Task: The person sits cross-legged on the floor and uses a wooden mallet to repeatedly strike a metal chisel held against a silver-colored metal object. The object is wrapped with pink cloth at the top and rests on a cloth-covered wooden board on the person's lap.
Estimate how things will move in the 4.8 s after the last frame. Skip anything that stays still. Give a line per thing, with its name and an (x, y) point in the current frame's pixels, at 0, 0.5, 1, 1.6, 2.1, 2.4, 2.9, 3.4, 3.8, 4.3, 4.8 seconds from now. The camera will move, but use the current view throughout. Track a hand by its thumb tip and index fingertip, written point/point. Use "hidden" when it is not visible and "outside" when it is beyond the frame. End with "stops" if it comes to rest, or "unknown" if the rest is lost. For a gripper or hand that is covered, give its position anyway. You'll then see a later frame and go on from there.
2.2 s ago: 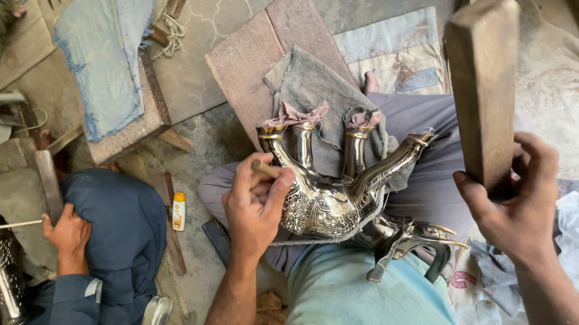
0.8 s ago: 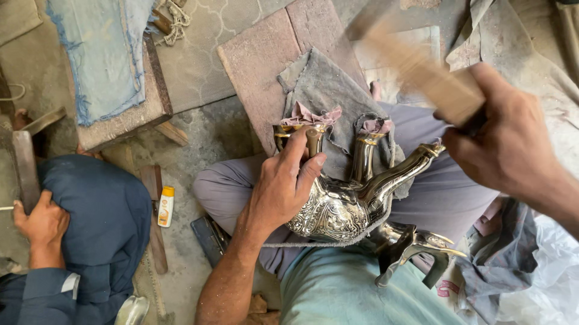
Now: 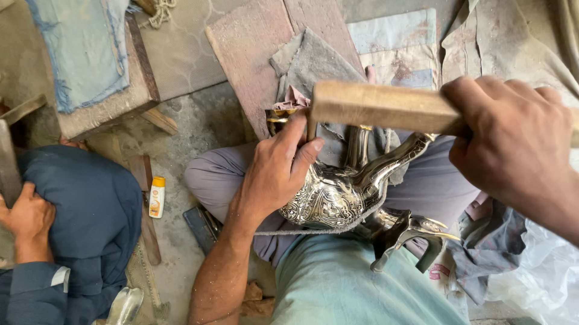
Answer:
wooden block mallet: (425, 110) (416, 87) (436, 64) (415, 112) (427, 102) (489, 60) (429, 111) (422, 111) (427, 101) (456, 66) (433, 119)
metal chisel: (311, 131) (315, 133) (315, 132) (313, 136) (306, 135) (314, 147) (317, 147) (317, 146) (313, 146) (321, 151) (328, 154)
left hand: (320, 140)/(312, 115) (325, 143)/(314, 118) (323, 144)/(314, 118) (321, 145)/(311, 110) (322, 144)/(308, 123) (327, 155)/(314, 132) (329, 153)/(320, 128) (327, 156)/(318, 128) (325, 155)/(312, 133) (332, 160)/(324, 137) (336, 164)/(329, 135)
right hand: (465, 126)/(464, 94) (462, 120)/(477, 78) (461, 114)/(469, 79) (475, 134)/(468, 100) (488, 113)/(482, 76) (456, 116)/(466, 66) (461, 121)/(460, 91) (460, 111)/(460, 87) (475, 112)/(468, 77) (460, 122)/(463, 100) (461, 131)/(454, 106)

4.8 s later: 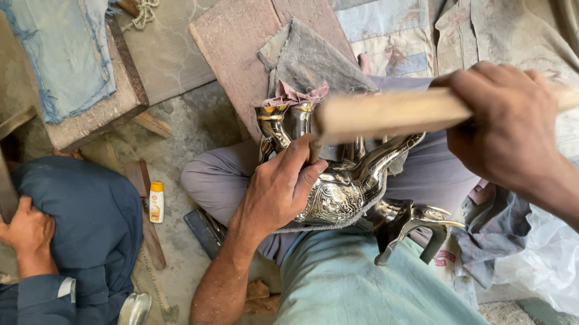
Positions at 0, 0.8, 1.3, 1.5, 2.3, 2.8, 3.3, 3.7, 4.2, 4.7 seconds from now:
wooden block mallet: (421, 110) (486, 61) (424, 101) (433, 105) (424, 139) (438, 133) (434, 131) (499, 127) (508, 202) (480, 219)
metal chisel: (314, 153) (313, 155) (310, 151) (294, 155) (322, 164) (322, 163) (317, 168) (345, 169) (242, 196) (253, 185)
engraved silver elephant statue: (341, 192) (341, 192) (341, 192) (341, 192) (341, 192) (341, 192) (341, 192) (341, 192) (341, 192) (327, 194)
left hand: (323, 164)/(314, 134) (320, 170)/(313, 139) (318, 165)/(311, 136) (308, 162)/(296, 140) (328, 180)/(327, 151) (326, 180)/(326, 146) (325, 181)/(322, 154) (325, 180)/(343, 159) (252, 198)/(245, 185) (264, 189)/(259, 177)
right hand: (449, 121)/(441, 96) (445, 124)/(446, 117) (454, 129)/(456, 115) (486, 118)/(480, 87) (464, 147)/(468, 133) (469, 156)/(476, 140) (472, 144)/(470, 127) (452, 168)/(465, 160) (476, 208)/(479, 196) (458, 233)/(451, 207)

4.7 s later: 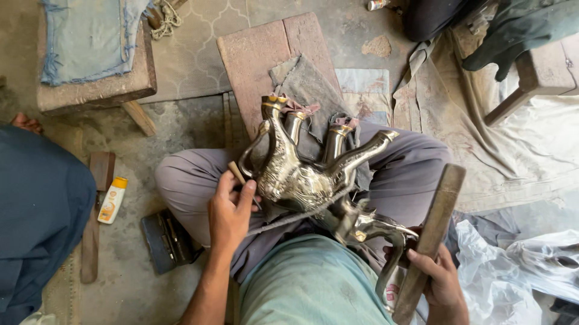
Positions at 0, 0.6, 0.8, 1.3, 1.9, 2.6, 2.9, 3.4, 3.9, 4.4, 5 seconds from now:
wooden block mallet: (430, 242) (469, 224) (477, 217) (467, 214) (490, 229) (542, 184) (448, 119) (398, 143) (396, 148) (404, 162) (402, 138)
metal chisel: (242, 179) (271, 220) (286, 226) (331, 196) (338, 260) (330, 159) (344, 158) (343, 156) (346, 163) (345, 168) (343, 175)
engraved silver elephant statue: (317, 185) (307, 185) (305, 186) (302, 185) (310, 183) stops
gray rope: (308, 214) (301, 227) (309, 228) (337, 193) (353, 232) stops
left hand: (252, 184)/(248, 174) (276, 225)/(268, 221) (288, 243)/(285, 231) (322, 218)/(328, 207) (311, 266)/(320, 246) (345, 172)/(334, 151) (352, 168)/(347, 149) (352, 164)/(341, 155) (355, 171)/(345, 163) (349, 171)/(344, 160) (348, 189)/(344, 166)
right hand: (412, 253)/(407, 232) (420, 261)/(429, 238) (419, 250)/(428, 230) (415, 249)/(425, 232) (434, 263)/(440, 240) (491, 233)/(525, 217) (475, 182)/(494, 133) (453, 160)/(445, 133) (457, 158)/(451, 130) (456, 165)/(455, 132) (452, 164)/(454, 134)

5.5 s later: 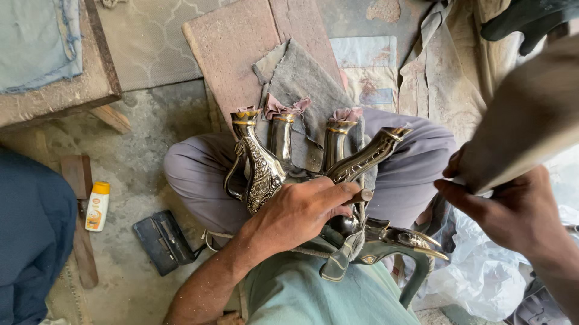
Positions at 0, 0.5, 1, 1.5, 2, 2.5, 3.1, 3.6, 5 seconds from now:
wooden block mallet: (525, 117) (426, 175) (506, 136) (424, 174) (417, 189) (430, 182) (476, 147) (495, 143) (467, 170)
metal chisel: (357, 198) (354, 198) (350, 198) (350, 196) (349, 195) (348, 195) (354, 183) (358, 183) (352, 181)
left hand: (348, 217)/(356, 188) (344, 215)/(358, 185) (337, 211)/(349, 191) (344, 212)/(363, 184) (342, 207)/(357, 185) (348, 204)/(356, 186) (358, 199)/(360, 170) (364, 198)/(365, 171) (356, 198)/(359, 165)
right hand: (445, 193)/(449, 175) (449, 183)/(453, 169) (448, 194)/(451, 171) (451, 190)/(459, 171) (454, 198)/(458, 172) (473, 190)/(484, 176) (484, 196)/(504, 152) (492, 193)/(510, 159) (525, 193)/(519, 159)

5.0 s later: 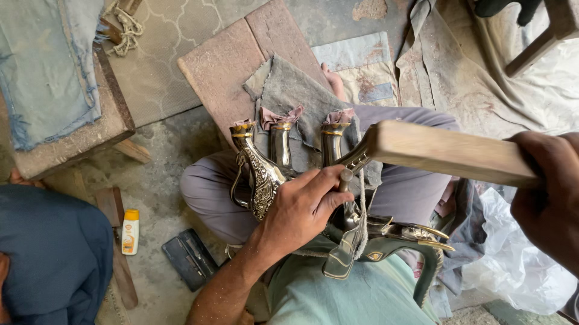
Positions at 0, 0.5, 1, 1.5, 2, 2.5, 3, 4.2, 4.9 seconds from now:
wooden block mallet: (466, 155) (514, 136) (452, 179) (513, 148) (490, 113) (488, 138) (493, 129) (452, 142) (492, 132)
metal chisel: (345, 182) (351, 193) (351, 195) (351, 190) (313, 176) (342, 183) (343, 184) (343, 188) (357, 184)
left hand: (352, 198)/(348, 166) (349, 209)/(354, 180) (345, 210)/(358, 181) (351, 207)/(355, 180) (331, 188)/(320, 175) (344, 206)/(346, 175) (343, 207)/(345, 179) (344, 210)/(350, 182) (357, 203)/(363, 182)
right hand: (531, 171)/(516, 137) (488, 174)/(491, 149) (480, 187)/(491, 168) (485, 190)/(490, 166) (489, 179)/(514, 147) (479, 181)/(503, 137) (475, 159)/(484, 141) (455, 166)/(459, 154) (451, 173)/(472, 162)

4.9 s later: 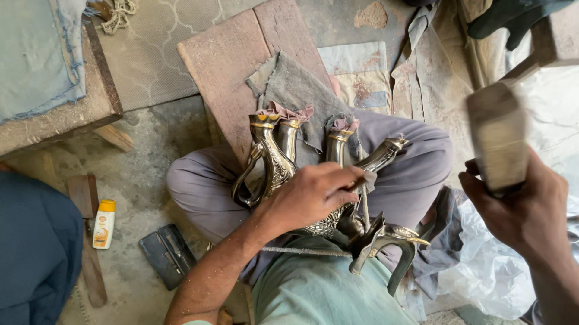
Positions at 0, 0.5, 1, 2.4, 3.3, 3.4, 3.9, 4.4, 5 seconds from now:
wooden block mallet: (498, 140) (497, 179) (490, 196) (498, 168) (462, 192) (479, 178) (460, 188) (503, 195) (416, 199)
metal chisel: (362, 181) (372, 179) (378, 185) (372, 174) (385, 183) (385, 182) (385, 182) (385, 184) (379, 180)
left hand: (360, 200)/(369, 180) (370, 200)/(378, 167) (367, 200)/(382, 179) (370, 193)/(383, 165) (371, 196)/(384, 176) (371, 196)/(386, 176) (373, 196)/(388, 176) (372, 198)/(390, 179) (367, 195)/(375, 177)
right hand: (455, 177)/(476, 168) (454, 216)/(479, 188) (456, 209)/(471, 191) (460, 209)/(475, 204) (447, 197)/(456, 186) (451, 197)/(464, 184) (444, 205)/(459, 190) (443, 211)/(451, 201) (436, 230)/(447, 212)

